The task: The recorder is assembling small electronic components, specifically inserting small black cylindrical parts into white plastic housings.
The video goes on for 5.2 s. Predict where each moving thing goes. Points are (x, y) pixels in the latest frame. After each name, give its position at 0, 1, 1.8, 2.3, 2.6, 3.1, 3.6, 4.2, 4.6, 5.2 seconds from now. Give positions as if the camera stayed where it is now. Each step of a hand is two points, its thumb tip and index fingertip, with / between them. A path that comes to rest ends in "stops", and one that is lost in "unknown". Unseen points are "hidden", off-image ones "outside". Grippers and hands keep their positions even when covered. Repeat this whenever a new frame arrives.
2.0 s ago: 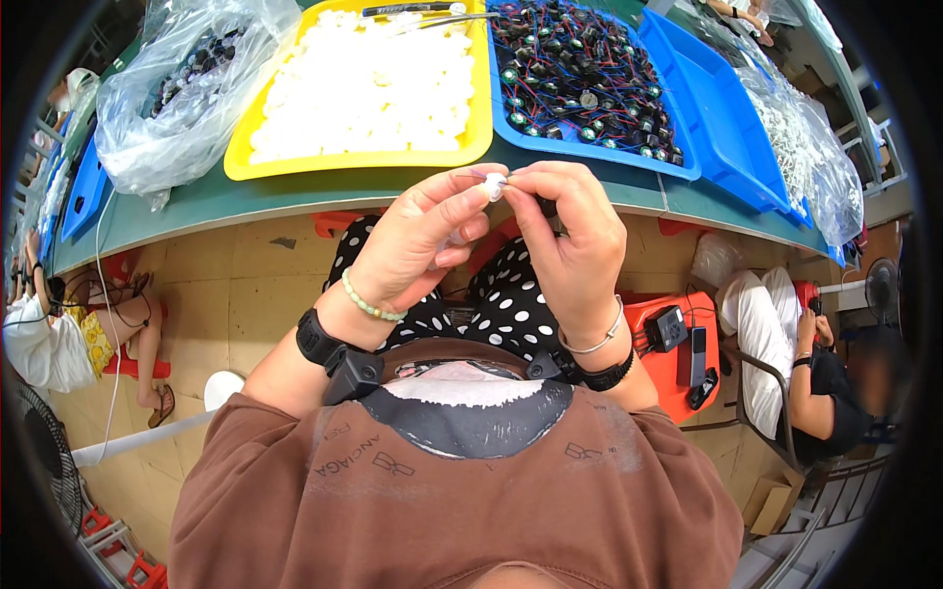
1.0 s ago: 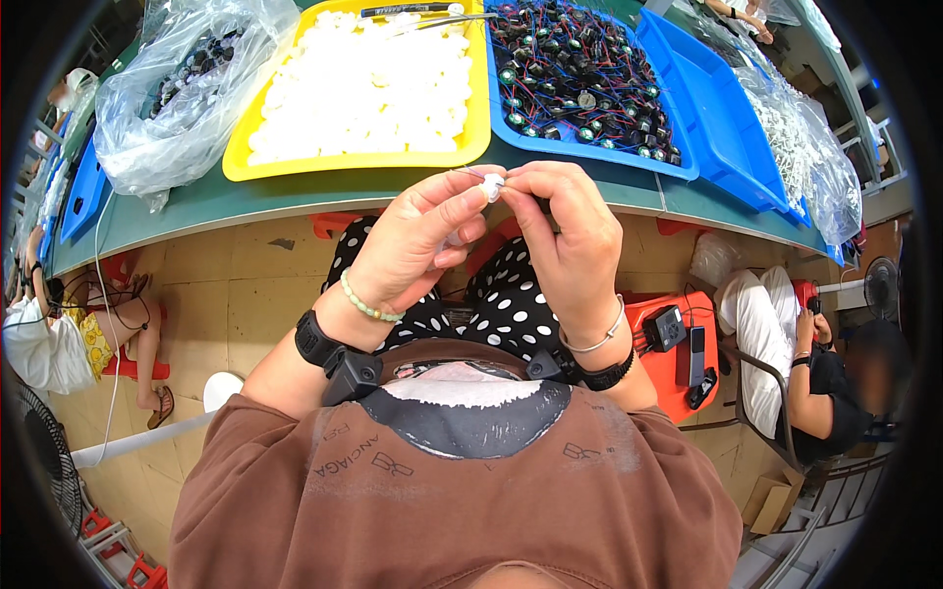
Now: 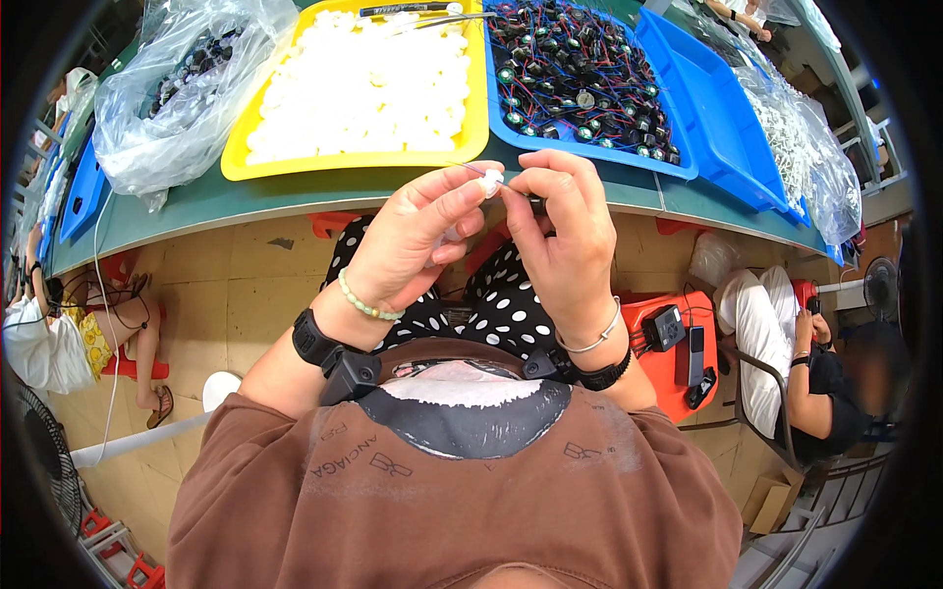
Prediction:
black cylindrical component with wires: (538, 206) (525, 185) (510, 189) (511, 189) (507, 186) (531, 185) (522, 195) (508, 205) (515, 193) (498, 184)
white plastic housing: (491, 183) (488, 180) (485, 180) (489, 183) (492, 188) (527, 200) (529, 209) (508, 220) (522, 208) (508, 196)
handful of white plastic housings: (451, 234) (451, 234) (446, 232) (445, 234) (435, 203) (458, 228) (455, 210) (452, 212) (451, 208) (437, 199)
left hand: (477, 187)/(498, 174) (475, 187)/(494, 173) (468, 178)/(489, 179) (473, 183)/(492, 174) (485, 195)/(496, 183) (478, 195)/(499, 184) (510, 221)/(508, 170) (495, 233)/(496, 184) (501, 223)/(501, 179) (492, 222)/(496, 166)
right hand: (509, 199)/(523, 183) (514, 191)/(519, 157) (512, 208)/(502, 165) (508, 208)/(514, 174) (500, 209)/(518, 165) (510, 213)/(522, 163) (525, 213)/(514, 180) (514, 230)/(510, 197) (521, 213)/(513, 185) (521, 193)/(511, 140)

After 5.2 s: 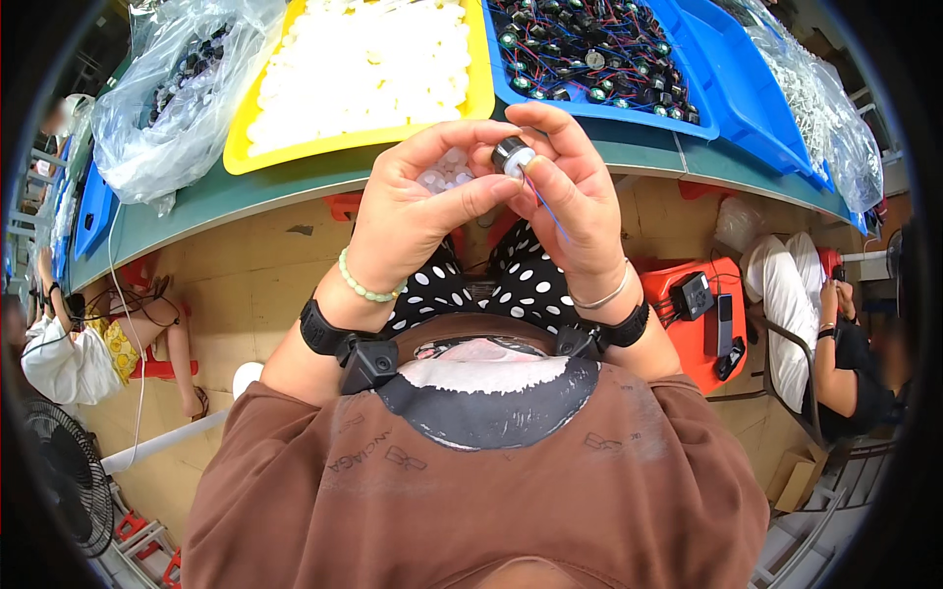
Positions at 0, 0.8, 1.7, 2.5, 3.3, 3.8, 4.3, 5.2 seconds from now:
black cylindrical component with wires: (508, 152) (484, 150) (499, 171) (531, 159) (425, 105) hidden hidden hidden
white plastic housing: (520, 163) (501, 152) (515, 171) (527, 172) (420, 116) hidden hidden hidden
handful of white plastic housings: (445, 172) (427, 166) (432, 177) (469, 185) hidden hidden hidden hidden
left hand: (505, 193)/(505, 134) (490, 174)/(486, 127) (490, 193)/(495, 148) (508, 179)/(513, 132) (393, 128)/(399, 83) (417, 159)/(443, 144) (473, 175)/(491, 164) (476, 156)/(499, 140)
right hand: (533, 160)/(519, 105) (521, 175)/(514, 146) (525, 183)/(521, 155) (525, 191)/(536, 144) (510, 169)/(519, 109) (600, 76)/(603, 59) (544, 58)/(544, 43) (517, 180)/(514, 100)

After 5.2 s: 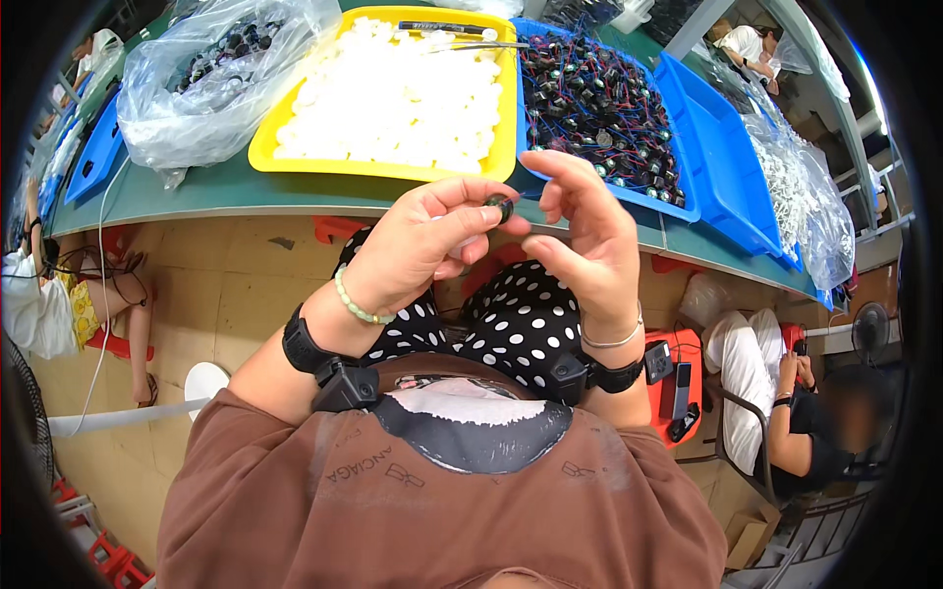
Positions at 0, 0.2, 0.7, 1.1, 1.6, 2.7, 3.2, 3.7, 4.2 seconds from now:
black cylindrical component with wires: (500, 208) (499, 219) (539, 245) (565, 238) (580, 248) (581, 262) (575, 266) (578, 262) (573, 257)
white plastic housing: hidden hidden hidden hidden (490, 244) (502, 217) stops
handful of white plastic housings: hidden hidden (450, 211) (462, 233) (457, 267) stops
left hand: (491, 208)/(511, 198) (497, 217)/(515, 211) (498, 209)/(510, 198) (483, 201)/(502, 199) (486, 222)/(514, 231) (484, 213)/(507, 193) (486, 215)/(513, 197) (491, 215)/(516, 201) (490, 217)/(514, 208)
right hand: (524, 236)/(537, 166) (517, 225)/(515, 200) (534, 218)/(532, 205) (524, 221)/(527, 213) (537, 225)/(541, 219) (535, 234)/(544, 227) (531, 240)/(537, 238) (530, 234)/(535, 227) (529, 230)/(532, 221)

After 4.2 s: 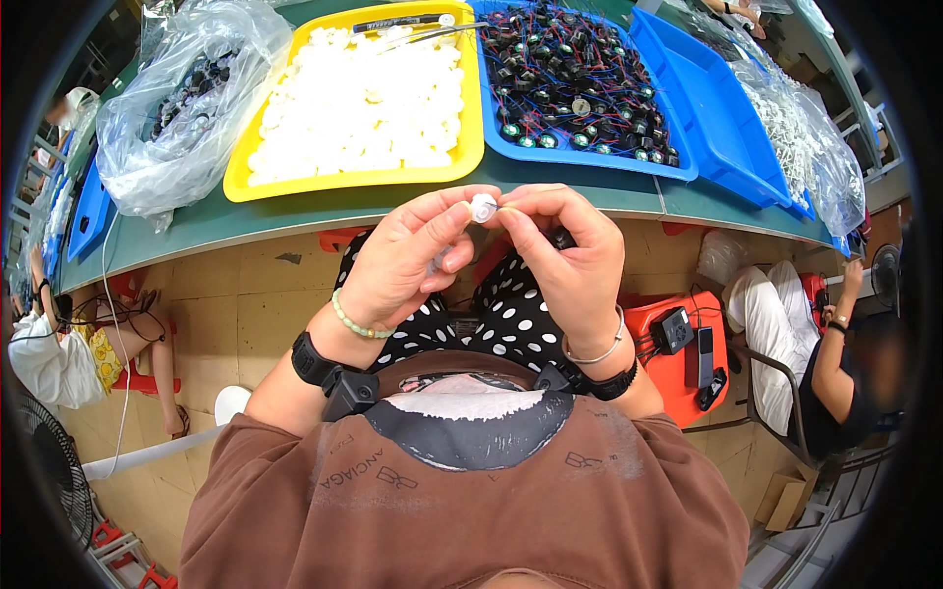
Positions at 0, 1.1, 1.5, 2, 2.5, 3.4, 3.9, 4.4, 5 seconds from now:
black cylindrical component with wires: (561, 239) (550, 237) (547, 236) (543, 234) (535, 230) (541, 226) (532, 227) (526, 228) (521, 219)
handful of white plastic housings: (438, 262) hidden hidden hidden (441, 255) (445, 251) stops

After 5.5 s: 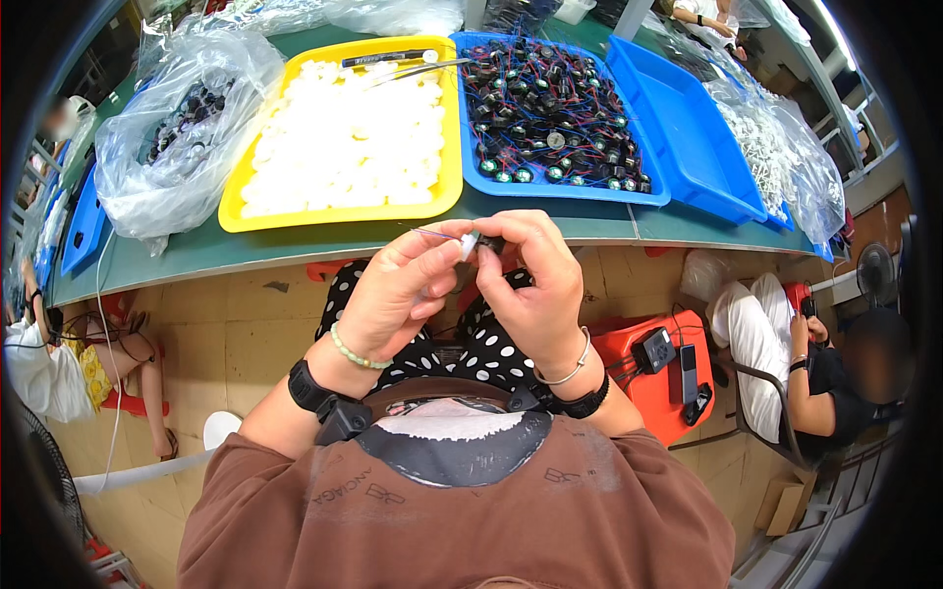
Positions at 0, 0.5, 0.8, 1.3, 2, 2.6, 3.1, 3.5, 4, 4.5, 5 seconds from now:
white plastic housing: (469, 244) (454, 241) (454, 238) (461, 241) (484, 261) (484, 251) (488, 243) (490, 243) (488, 256) (496, 248) (503, 252)
handful of white plastic housings: (424, 281) (421, 285) (422, 280) (422, 275) (423, 268) (406, 262) (409, 263) (412, 268) (412, 275) (409, 268) (411, 265)
left hand: (452, 244)/(470, 237) (437, 236)/(459, 229) (434, 230)/(461, 238) (449, 244)/(463, 234) (462, 262)/(469, 230) (465, 279)/(466, 243) (469, 268)/(464, 230) (470, 265)/(470, 228) (468, 273)/(462, 240) (469, 265)/(474, 230) (473, 275)/(473, 234)
right hand: (484, 250)/(481, 228) (484, 266)/(476, 226) (484, 258)/(478, 221) (481, 259)/(490, 223) (478, 273)/(484, 232) (492, 259)/(486, 229) (498, 243)/(481, 227) (499, 245)/(486, 212) (501, 259)/(484, 228) stops

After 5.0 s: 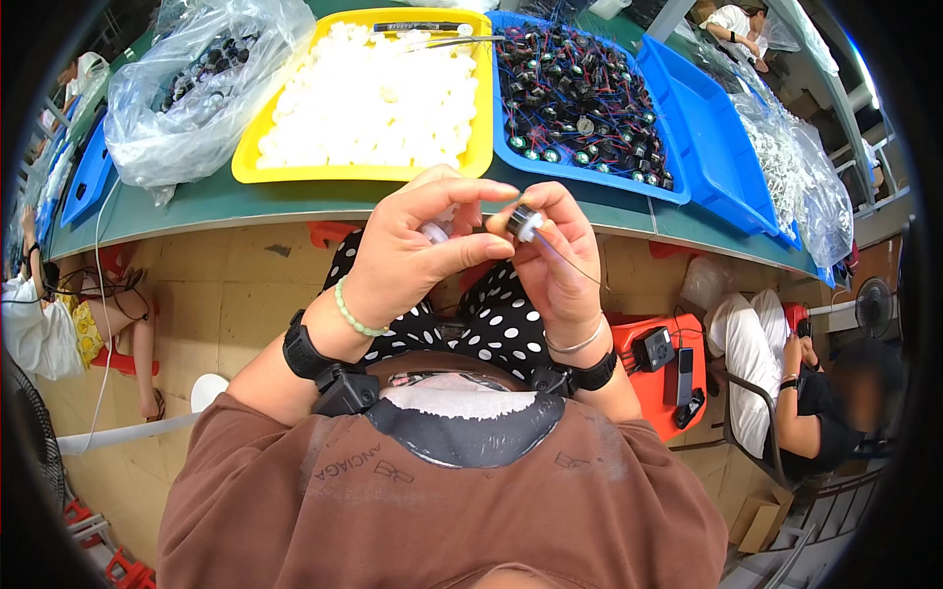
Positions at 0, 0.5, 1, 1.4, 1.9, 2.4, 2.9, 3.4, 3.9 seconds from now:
black cylindrical component with wires: (519, 221) (494, 212) (489, 226) hidden hidden hidden hidden hidden hidden
white plastic housing: (530, 227) (507, 213) (500, 228) hidden hidden hidden hidden hidden hidden
black cylindrical component with wires: hidden hidden hidden hidden hidden (493, 197) (505, 227) (502, 226) (501, 233)
handful of white plastic housings: (436, 230) (425, 228) (423, 231) (429, 225) (437, 216) (445, 208) (470, 258) (461, 270) (463, 271)
left hand: (498, 246)/(503, 205) (486, 239)/(493, 194) (474, 249)/(479, 214) (194, 51)/(229, 40) (364, 134)/(391, 109) (486, 208)/(502, 193) (486, 210)/(514, 232) (495, 221)/(521, 218) (494, 227)/(519, 218)
right hand: (531, 229)/(525, 201) (519, 236)/(524, 196) (509, 239)/(508, 224) (586, 169)/(592, 154) (594, 126)/(586, 121) (566, 204)/(552, 184) (525, 215)/(512, 206) (529, 198)/(508, 193) (512, 213)/(511, 192)

